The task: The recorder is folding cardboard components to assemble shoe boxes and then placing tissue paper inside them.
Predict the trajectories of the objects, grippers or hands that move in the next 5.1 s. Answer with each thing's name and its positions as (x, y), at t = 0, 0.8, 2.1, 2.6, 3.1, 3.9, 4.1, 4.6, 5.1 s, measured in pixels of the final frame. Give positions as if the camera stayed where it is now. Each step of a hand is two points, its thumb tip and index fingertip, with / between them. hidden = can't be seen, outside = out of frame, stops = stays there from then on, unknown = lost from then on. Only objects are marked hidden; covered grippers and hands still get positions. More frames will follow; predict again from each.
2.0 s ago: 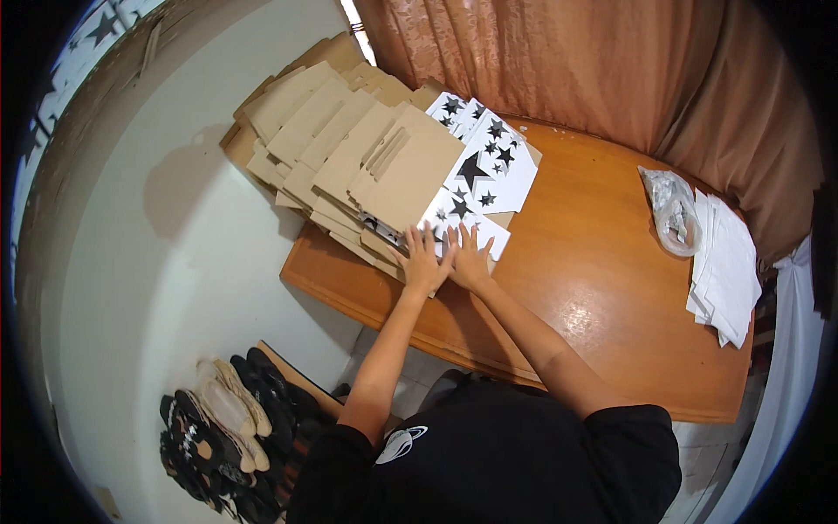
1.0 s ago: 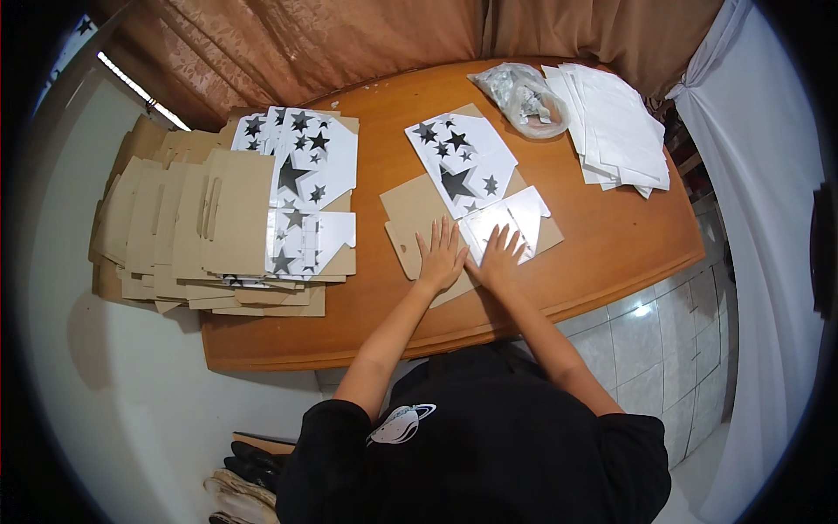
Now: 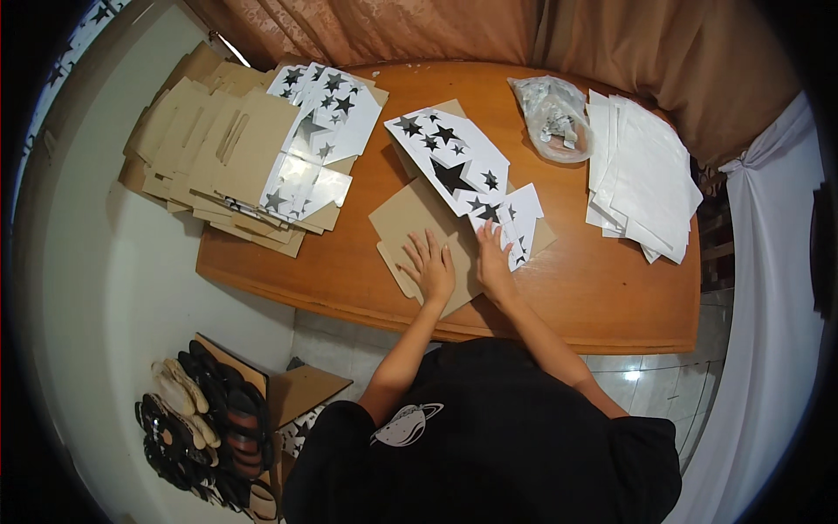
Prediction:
star-patterned cardboard shoe box: (452, 207) (497, 215) (484, 201) (486, 194) (480, 218) (480, 239) (479, 237) (468, 243) (477, 244)
left hand: (447, 249)/(426, 232) (430, 219)/(419, 190) (413, 214)/(423, 194) (424, 198)/(433, 185) (413, 275)/(399, 258) (431, 275)/(379, 230) (434, 273)/(404, 237) (431, 273)/(367, 233) (433, 281)/(429, 247)
right hand: (482, 259)/(483, 228) (552, 253)/(571, 232) (558, 223)/(557, 196) (563, 202)/(560, 187) (534, 272)/(555, 250) (537, 283)/(549, 263) (571, 245)/(581, 216) (516, 230)/(512, 198) (515, 247)/(513, 222)

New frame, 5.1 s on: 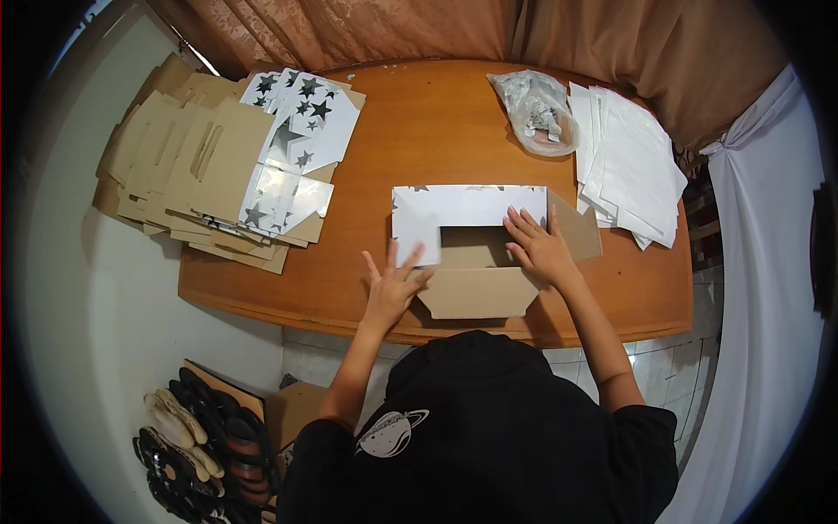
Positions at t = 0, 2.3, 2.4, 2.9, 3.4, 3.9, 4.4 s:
star-patterned cardboard shoe box: (471, 246) (472, 230) (474, 228) (480, 214) (480, 208) (459, 160) (465, 214)
left hand: (428, 287)/(423, 252) (467, 271)/(457, 227) (488, 273)/(487, 222) (508, 211)/(493, 167) (487, 192)/(447, 179) (351, 166)/(386, 140) (408, 181)/(397, 147)
right hand: (511, 246)/(507, 221) (492, 264)/(502, 238) (505, 270)/(517, 244) (514, 273)/(540, 250) (479, 237)/(533, 215) (496, 248)/(506, 198) (485, 275)/(458, 276)

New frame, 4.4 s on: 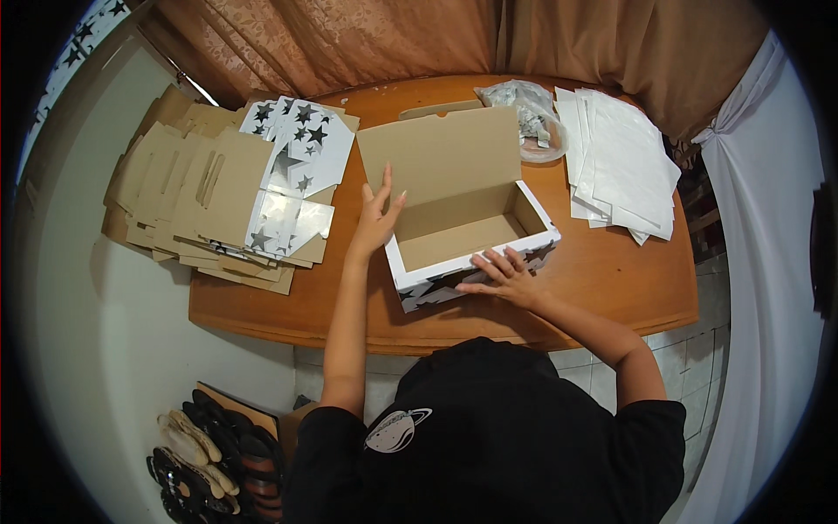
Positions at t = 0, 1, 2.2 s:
white tissue paper sheet: (627, 160) (627, 160) (627, 199)
left hand: (403, 198)/(390, 166) (571, 226)/(573, 205) (578, 177)/(558, 167)
right hand: (484, 283)/(457, 286) (602, 239)/(612, 220) (658, 254)/(656, 236)

